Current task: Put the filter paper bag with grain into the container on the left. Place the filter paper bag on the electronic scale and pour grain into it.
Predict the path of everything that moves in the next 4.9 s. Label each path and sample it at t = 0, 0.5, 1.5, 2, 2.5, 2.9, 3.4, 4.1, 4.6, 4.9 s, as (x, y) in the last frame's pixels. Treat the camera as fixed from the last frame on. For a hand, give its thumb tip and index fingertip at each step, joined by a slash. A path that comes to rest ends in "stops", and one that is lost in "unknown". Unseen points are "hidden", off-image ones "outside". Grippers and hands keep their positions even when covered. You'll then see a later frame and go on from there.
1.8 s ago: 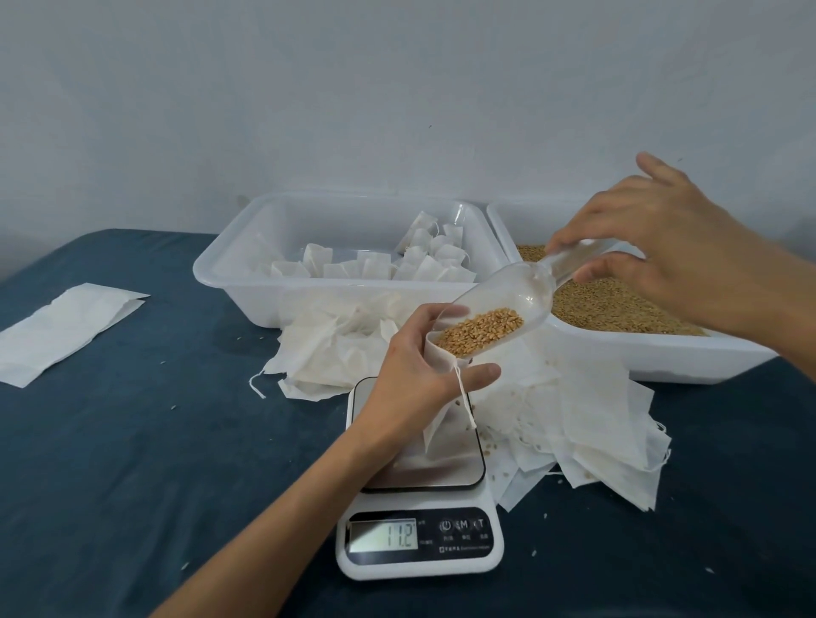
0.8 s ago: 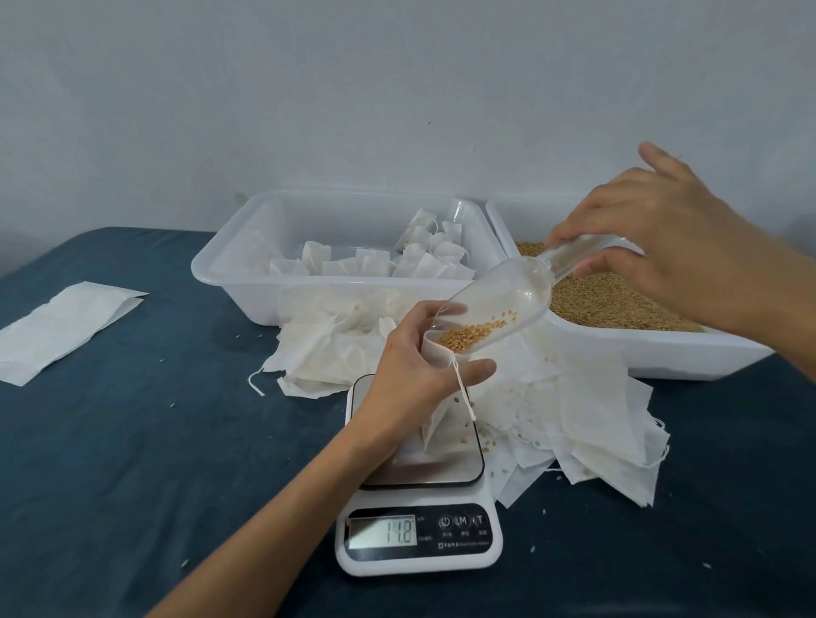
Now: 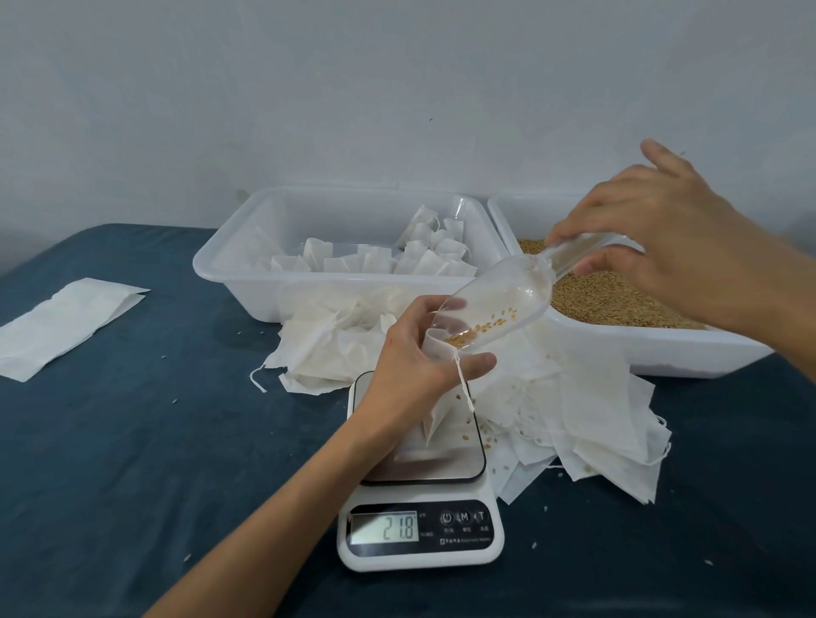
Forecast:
clear plastic scoop: (518, 291) (517, 287) (510, 254) (590, 296) stops
white filter paper bag: (444, 391) (443, 390) (440, 391) (440, 388) (433, 369) (374, 222) (335, 260) (330, 250) stops
white filter paper bag: hidden hidden hidden hidden hidden hidden hidden (445, 298) (470, 321) (494, 292)
left hand: (493, 360)/(469, 304) (491, 362)/(468, 305) (480, 346)/(453, 303) (478, 352)/(454, 304) (426, 310)/(454, 313) (360, 187)/(378, 192) (340, 232)/(344, 232) (427, 281)/(421, 292) (453, 335)/(451, 324) (445, 319)/(446, 319)
right hand: (582, 266)/(557, 240) (583, 263)/(557, 236) (585, 227)/(577, 205) (619, 314)/(635, 307) (554, 252)/(552, 250) (565, 249)/(556, 252) (562, 251)/(554, 255) (539, 261)/(529, 257) (493, 294)/(480, 311) (530, 271)/(522, 300)

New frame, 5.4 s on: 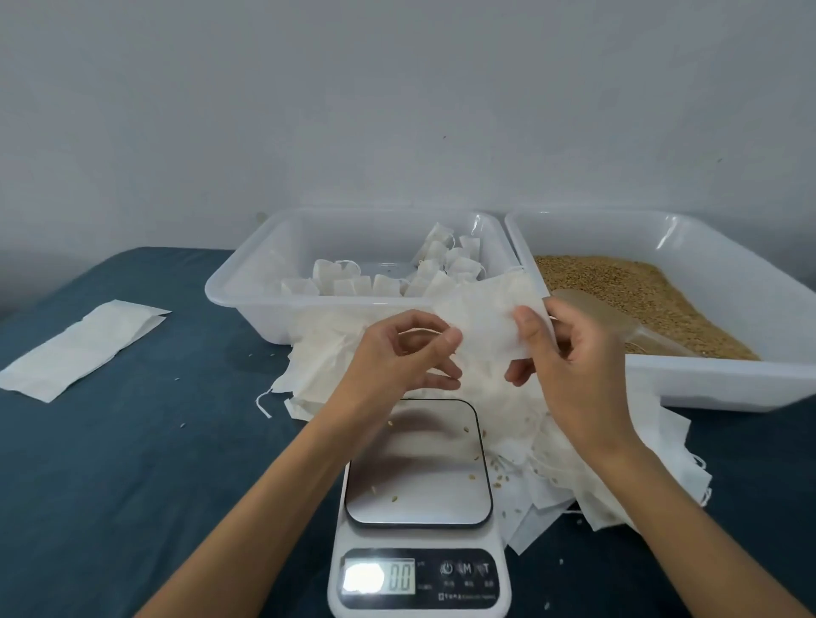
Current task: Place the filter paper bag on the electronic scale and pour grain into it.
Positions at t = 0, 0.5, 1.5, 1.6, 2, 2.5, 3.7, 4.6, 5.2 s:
white filter paper bag: (491, 319) (486, 326) (465, 349) (466, 348) (488, 337) (479, 335) (466, 341) (447, 391) (427, 377)
left hand: (458, 332)/(453, 342) (443, 334)/(455, 341) (456, 335)/(454, 340) (454, 336)/(451, 339) (459, 335)/(466, 310) (452, 340)/(455, 342) (420, 311)/(432, 313) (491, 420)/(481, 372) (480, 394)/(459, 369)
right hand: (522, 307)/(517, 334) (517, 309)/(522, 342) (487, 332)/(492, 336) (485, 343)/(485, 338) (496, 318)/(486, 337) (512, 314)/(504, 335) (498, 322)/(509, 362) (553, 264)/(570, 291) (636, 342)/(658, 343)

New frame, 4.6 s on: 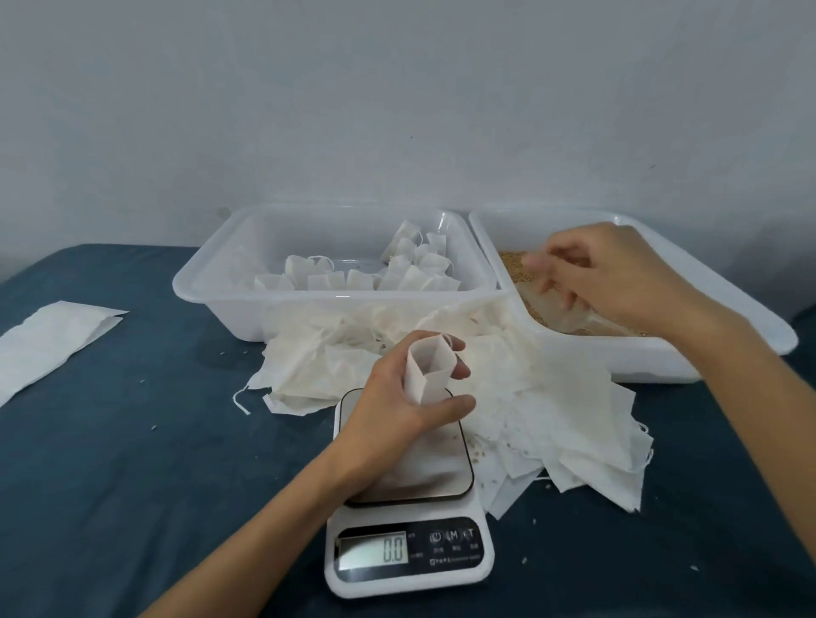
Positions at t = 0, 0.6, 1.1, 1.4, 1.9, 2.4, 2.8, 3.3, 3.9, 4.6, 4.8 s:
clear plastic scoop: (564, 310) (560, 306) (574, 311) (592, 309) (593, 288) (505, 307) (491, 297) (488, 299) stops
white filter paper bag: (430, 376) (411, 363) (407, 357) (404, 353) (413, 359) (418, 365) (417, 368) stops
left hand: (471, 399)/(460, 357) (461, 376)/(439, 355) (458, 373)/(436, 346) (456, 372)/(434, 341) (465, 382)/(445, 346) (465, 383)/(443, 356) (467, 382)/(444, 350) (466, 379)/(441, 342) (460, 379)/(437, 345) stops
right hand: (521, 256)/(535, 282) (588, 328)/(606, 328) (606, 318)/(603, 306) (625, 327)/(630, 313) (623, 312)/(621, 293) (552, 308)/(533, 284) (552, 283)/(525, 255) stops

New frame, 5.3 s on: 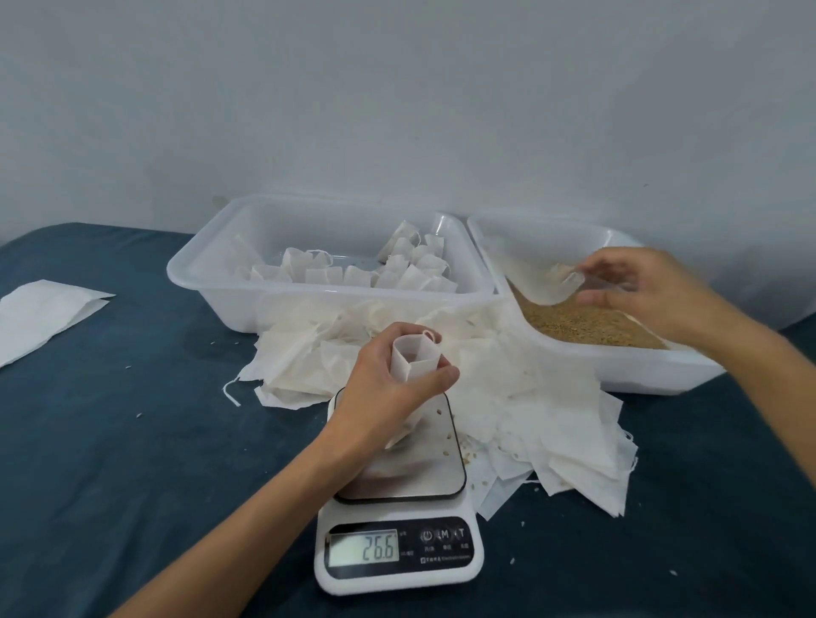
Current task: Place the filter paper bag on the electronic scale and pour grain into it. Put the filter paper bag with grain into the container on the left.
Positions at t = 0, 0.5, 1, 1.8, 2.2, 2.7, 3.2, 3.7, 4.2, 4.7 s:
clear plastic scoop: (546, 280) (565, 322) (585, 316) stops
white filter paper bag: (414, 368) (409, 386) (361, 226) (360, 250) (359, 260) stops
white filter paper bag: hidden hidden hidden hidden (477, 397) (476, 373) (456, 331) (444, 320) (457, 326) (456, 315)
left hand: (453, 370)/(436, 344) (421, 339)/(445, 358) (365, 190)/(369, 209) (417, 231)/(417, 225) (472, 389)/(487, 374) (479, 343)/(476, 340) (441, 314)/(438, 335) (443, 333)/(434, 315) (443, 331)/(422, 287) (443, 324)/(435, 321)
right hand: (574, 302)/(568, 279) (591, 339)/(601, 323) (535, 268)/(523, 278) (567, 263)/(553, 264) (559, 282)/(549, 279) (557, 281)/(549, 272) (487, 314)/(486, 315) (441, 359)/(451, 334) (445, 337)/(455, 333) (458, 327)/(460, 315)

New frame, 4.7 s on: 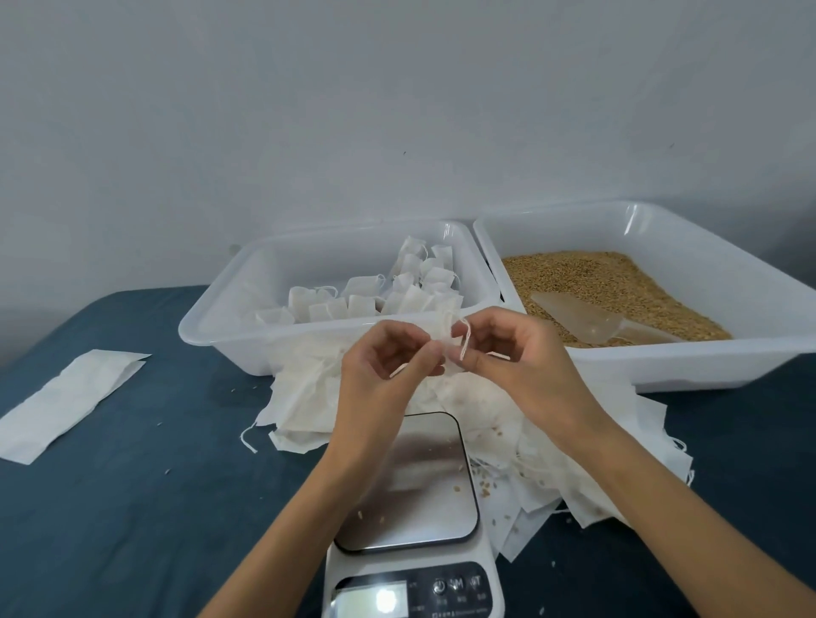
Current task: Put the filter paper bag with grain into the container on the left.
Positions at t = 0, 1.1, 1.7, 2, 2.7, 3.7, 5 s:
white filter paper bag: (447, 338) (447, 344) (447, 335) (446, 339) (471, 331) (439, 356) (440, 351)
left hand: (435, 349)/(428, 346) (439, 350)/(448, 356) (436, 351)/(442, 350) (446, 357)/(452, 351) (419, 341)/(420, 330) (406, 333)/(419, 342) (411, 328)/(404, 309)
right hand: (451, 351)/(452, 337) (439, 349)/(453, 338) (458, 347)/(443, 347) (438, 357)/(441, 348) (459, 334)/(460, 332) (462, 328)/(479, 361) (469, 325)/(507, 373)

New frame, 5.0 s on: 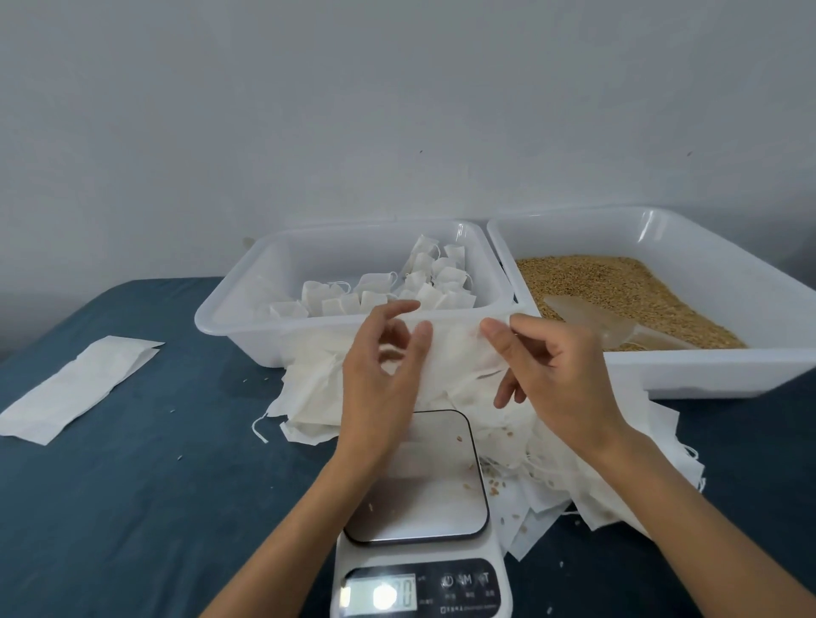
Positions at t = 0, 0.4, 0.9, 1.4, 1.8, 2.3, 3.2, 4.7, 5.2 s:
clear plastic scoop: (603, 325) (603, 325) (603, 325) (592, 322) (661, 305) (638, 323) (639, 301) (485, 347) (476, 345)
white filter paper bag: (455, 348) (461, 387) (432, 420) (431, 414) (432, 409) (418, 397) (411, 399) (420, 411) (418, 407)
left hand: (427, 324)/(420, 306) (480, 397)/(484, 343) (476, 428)/(466, 376) (472, 432)/(468, 381) (474, 427)/(463, 379) (461, 417)/(448, 372) (458, 414)/(449, 373) (467, 429)/(451, 381) (463, 427)/(444, 375)
right hand: (486, 323)/(522, 372) (462, 352)/(466, 382) (626, 241)/(607, 270) (624, 350)/(637, 342) (724, 301)/(699, 285) (686, 327)/(675, 307) (688, 329)/(675, 310) (557, 324)/(522, 299) (555, 318)/(519, 292)

